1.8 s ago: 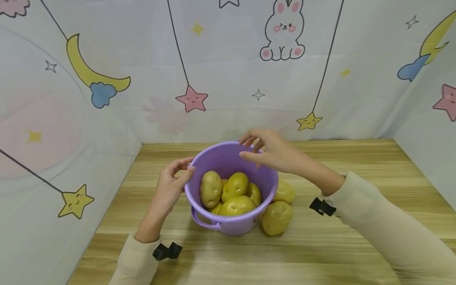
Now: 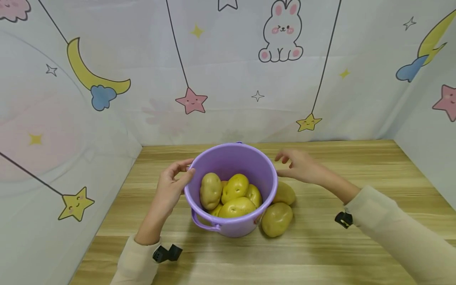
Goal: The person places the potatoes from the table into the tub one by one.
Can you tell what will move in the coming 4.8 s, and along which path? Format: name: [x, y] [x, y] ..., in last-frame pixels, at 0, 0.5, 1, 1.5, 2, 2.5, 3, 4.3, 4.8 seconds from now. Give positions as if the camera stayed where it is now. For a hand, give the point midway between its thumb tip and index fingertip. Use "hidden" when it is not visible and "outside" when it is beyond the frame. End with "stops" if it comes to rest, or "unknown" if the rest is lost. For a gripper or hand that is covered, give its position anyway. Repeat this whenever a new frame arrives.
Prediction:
yellow potato: [284, 194] [284, 194] [283, 193] [284, 193] [285, 193] [288, 183] [292, 159] [261, 153] [249, 165]
right hand: [270, 166] [270, 180] [267, 184] [266, 185] [269, 185] [274, 176] [279, 153] [248, 148] [236, 159]

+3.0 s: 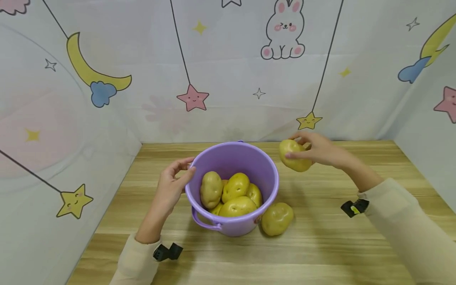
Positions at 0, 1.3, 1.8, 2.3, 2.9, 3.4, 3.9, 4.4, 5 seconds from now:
yellow potato: [295, 155] [265, 149] [253, 161] [254, 185] stops
right hand: [281, 149] [253, 144] [241, 156] [251, 150] [269, 146] [276, 161] [272, 181] [269, 202] [265, 215]

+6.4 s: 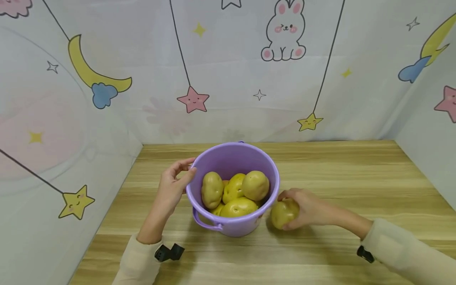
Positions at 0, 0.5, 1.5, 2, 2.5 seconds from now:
yellow potato: [286, 214] [295, 201] [308, 166] [292, 147] hidden
right hand: [276, 213] [285, 202] [296, 167] [279, 148] unknown

